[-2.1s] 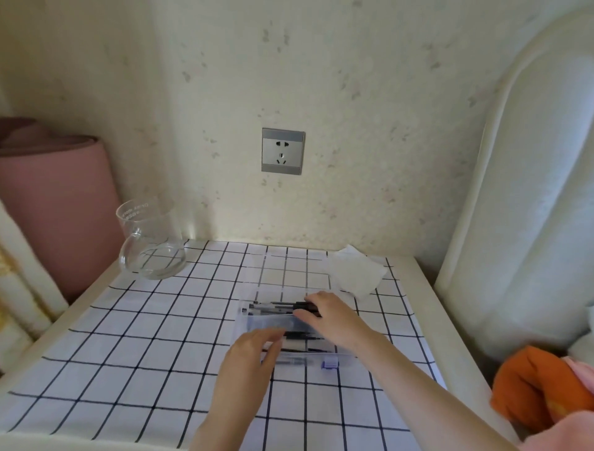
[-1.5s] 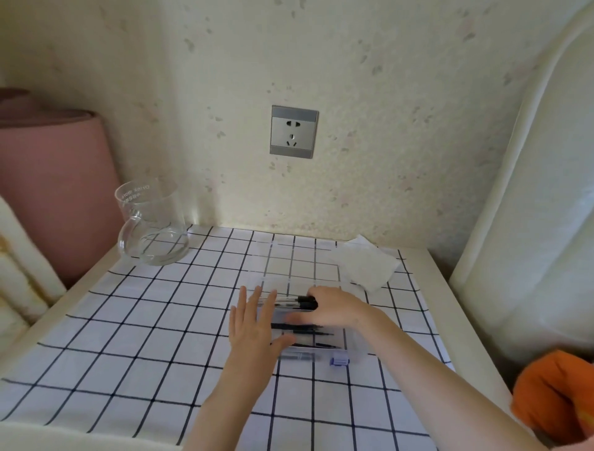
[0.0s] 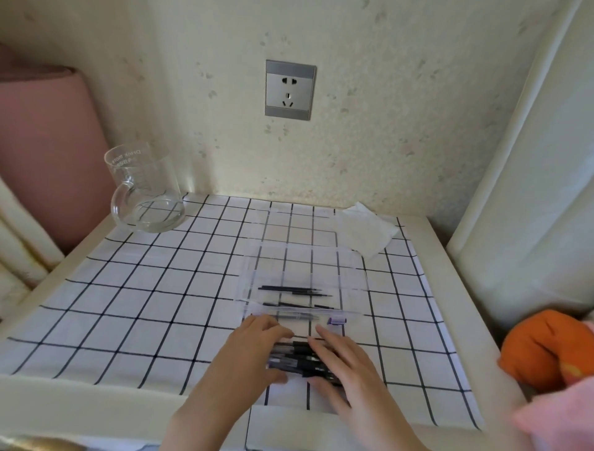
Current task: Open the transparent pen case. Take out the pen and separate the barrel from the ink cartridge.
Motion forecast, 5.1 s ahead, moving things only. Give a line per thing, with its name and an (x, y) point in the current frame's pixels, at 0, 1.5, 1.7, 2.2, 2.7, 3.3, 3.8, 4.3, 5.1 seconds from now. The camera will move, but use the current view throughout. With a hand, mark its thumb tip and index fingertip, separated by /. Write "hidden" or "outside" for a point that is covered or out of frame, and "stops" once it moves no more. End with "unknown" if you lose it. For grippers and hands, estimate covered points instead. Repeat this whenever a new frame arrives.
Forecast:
bunch of black gel pens: (292, 358) (301, 361) (302, 361) (302, 369) stops
clear pen with black grip: hidden hidden (298, 377) (294, 372) (295, 365) (293, 354) (278, 344) (279, 340) (289, 346)
clear pen cap with black clip: hidden hidden hidden hidden (334, 367) (345, 349) (333, 379) (336, 384) (336, 384)
small pen tip cone: hidden hidden hidden hidden hidden hidden (319, 341) (323, 339) (334, 349)
left hand: (296, 366)/(302, 321) (300, 382)/(302, 371) (300, 374)/(304, 370) (303, 370)/(311, 368) (333, 376)/(330, 356) (348, 360)/(342, 351) (312, 345)/(308, 338) (317, 345)/(315, 336) (321, 356)/(318, 345)
right hand: (309, 368)/(307, 336) (331, 377)/(327, 377) (317, 371)/(314, 363) (320, 383)/(321, 378) (334, 357)/(334, 357) (345, 348)/(344, 356) (325, 380)/(327, 370) (322, 333)/(321, 324) (328, 358)/(328, 348)

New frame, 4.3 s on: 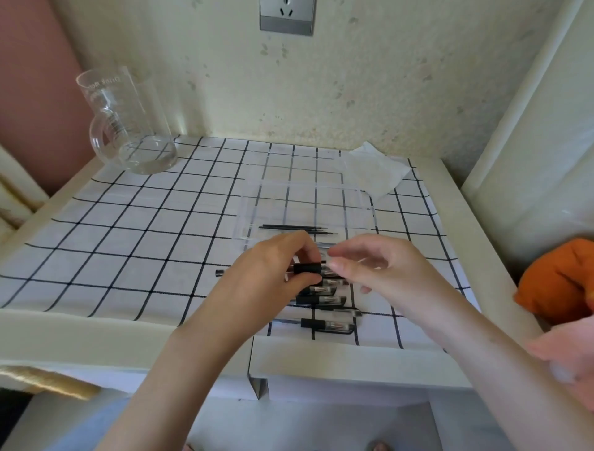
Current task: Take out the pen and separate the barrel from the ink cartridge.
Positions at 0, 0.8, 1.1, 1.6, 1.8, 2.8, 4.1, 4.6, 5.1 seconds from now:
clear pen with black grip: (280, 269) (291, 274) (293, 272) (292, 270) (291, 272) (283, 269) (287, 273) (283, 274) (275, 283)
small pen tip cone: (329, 267) (341, 276) (341, 276) (340, 274) (339, 276) (361, 287) hidden hidden hidden
black ink cartridge: hidden hidden hidden hidden hidden hidden (414, 242) (384, 283) (384, 283)
left hand: (322, 275)/(320, 265) (327, 285)/(323, 272) (329, 281)/(330, 273) (327, 279)/(327, 270) (327, 280)/(328, 273) (315, 273)/(316, 268) (321, 277)/(319, 269) (315, 275)/(313, 264) (297, 291)/(304, 280)
right hand: (327, 258)/(326, 251) (334, 286)/(335, 274) (340, 273)/(337, 276) (338, 273)/(334, 267) (336, 275)/(335, 265) (355, 287)/(356, 284) (440, 214)/(436, 217) (396, 242)/(393, 249) (294, 235)/(292, 233)

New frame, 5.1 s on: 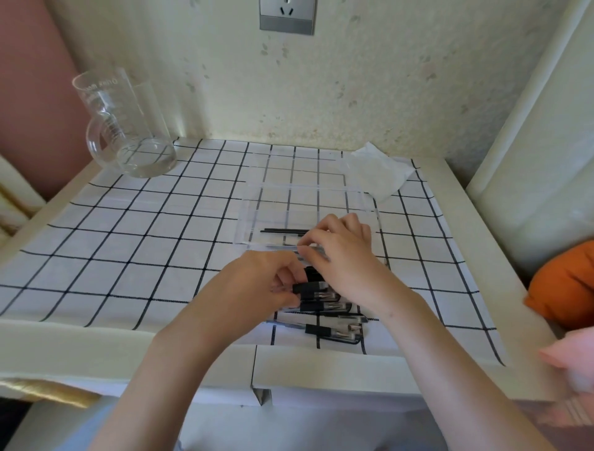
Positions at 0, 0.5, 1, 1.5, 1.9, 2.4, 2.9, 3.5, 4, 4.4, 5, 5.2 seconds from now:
clear pen with black grip: (278, 290) (267, 294) (273, 288) (274, 273) (276, 273) (272, 275) (274, 275) (277, 275) stops
black ink cartridge: (292, 232) (295, 232) (302, 230) (350, 229) (361, 230) (358, 232) (357, 234) (326, 251) (321, 256) hidden hidden hidden
left hand: (302, 298)/(308, 287) (286, 303)/(291, 289) (293, 293)/(298, 281) (295, 276)/(297, 264) (299, 275)/(297, 264) (296, 276)/(296, 263) (299, 276)/(300, 266) (302, 276)/(305, 267) stops
right hand: (298, 240)/(295, 237) (293, 239)/(313, 243) (303, 229)/(310, 231) (367, 207)/(357, 216) (390, 197)/(376, 215) (388, 200)/(372, 217) (385, 202)/(370, 218) (327, 264)/(321, 263) (350, 328)/(348, 329) (350, 333)/(351, 333) (348, 328)/(346, 330) (349, 337)/(347, 333)

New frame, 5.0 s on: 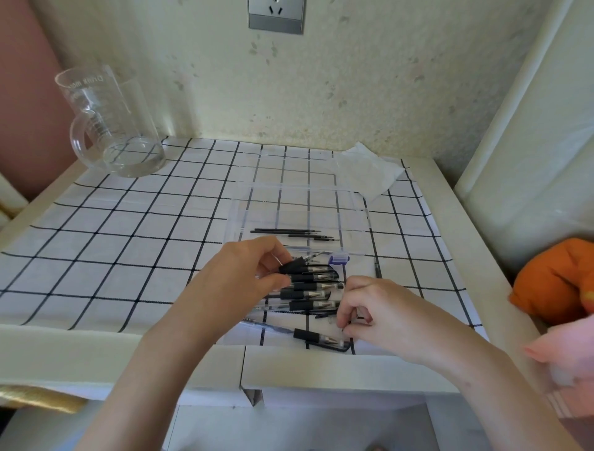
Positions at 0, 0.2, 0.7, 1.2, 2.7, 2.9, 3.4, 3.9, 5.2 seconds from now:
clear pen with black grip: (269, 273) (268, 273) (272, 273) (276, 271) (281, 269) (280, 270) (280, 270) (283, 270) (271, 262)
small pen tip cone: hidden hidden (353, 261) (336, 256) (334, 264) (329, 266) (330, 264) (331, 265) (321, 253)
left hand: (293, 277)/(296, 266) (293, 278)/(296, 267) (295, 278)/(300, 265) (299, 279)/(304, 266) (306, 277)/(316, 264) (305, 278)/(314, 264) (308, 278)/(316, 265) (309, 277)/(321, 266) (298, 264)/(306, 251)
right hand: (338, 326)/(335, 329) (339, 335)/(336, 332) (354, 264)/(348, 259) (337, 262)/(335, 254) (337, 243)/(326, 267) (326, 264)/(325, 264) (334, 245)/(324, 258) (328, 255)/(326, 266) (338, 322)/(342, 312)

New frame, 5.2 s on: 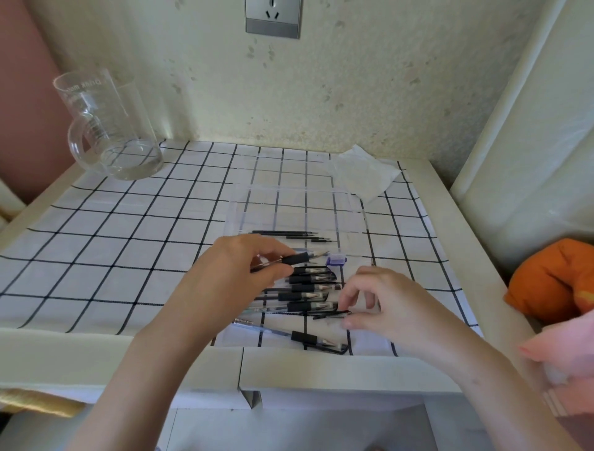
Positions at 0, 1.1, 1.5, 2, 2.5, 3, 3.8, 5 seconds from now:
clear pen with black grip: (269, 263) (275, 262) (283, 266) (285, 252) (290, 193) (280, 222) stops
clear pen cap with black clip: (335, 314) (345, 258) (334, 262) (329, 251) (325, 183) (315, 218) stops
clear pen with black grip: hidden hidden hidden hidden hidden hidden (289, 308) (272, 282)
clear pen cap with black clip: hidden hidden hidden hidden hidden hidden (326, 308) (330, 272)
left hand: (295, 266)/(304, 252) (301, 268)/(303, 259) (307, 270)/(312, 263) (302, 263)/(305, 246) (304, 309)/(303, 300) (310, 348)/(308, 327) (301, 332)/(298, 319) (333, 275)/(326, 275)
right hand: (336, 322)/(339, 313) (358, 242)/(347, 249) (341, 254)/(330, 258) (332, 247)/(322, 245) (325, 178)/(317, 175) (320, 213)/(306, 212) (321, 308)/(319, 298) (326, 278)/(321, 273)

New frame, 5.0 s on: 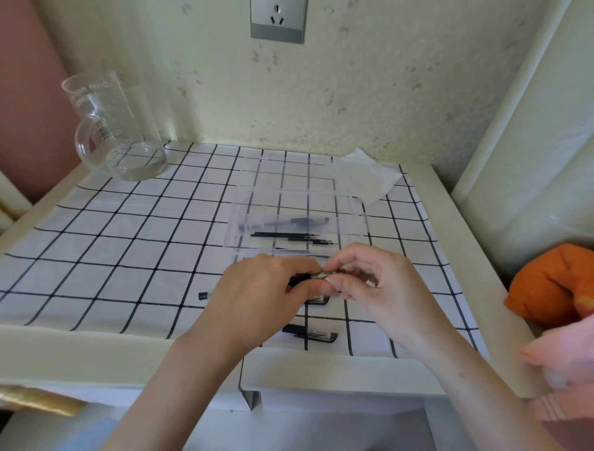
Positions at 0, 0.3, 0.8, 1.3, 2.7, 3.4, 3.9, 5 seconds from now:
clear pen with black grip: (274, 283) (275, 283) (271, 283) (255, 279) (275, 274) (274, 273) (273, 274) (267, 272)
clear pen cap with black clip: (331, 273) (335, 275) (337, 274) (321, 316) stops
small pen tip cone: hidden hidden hidden (292, 272) (320, 277) (323, 277) (317, 277) (323, 264)
left hand: (335, 277)/(328, 277) (322, 272)/(328, 287) (324, 268)/(328, 287) (286, 274)/(285, 260) (308, 284)/(303, 270) (305, 282)/(301, 270) (303, 282)/(301, 271) (298, 273)/(294, 268)
right hand: (327, 280)/(322, 274) (327, 281)/(326, 276) (324, 282)/(325, 278) (319, 311)/(323, 308) (317, 276)/(317, 272) (318, 280)/(317, 270) (315, 276)/(311, 277) (321, 269)/(320, 258)

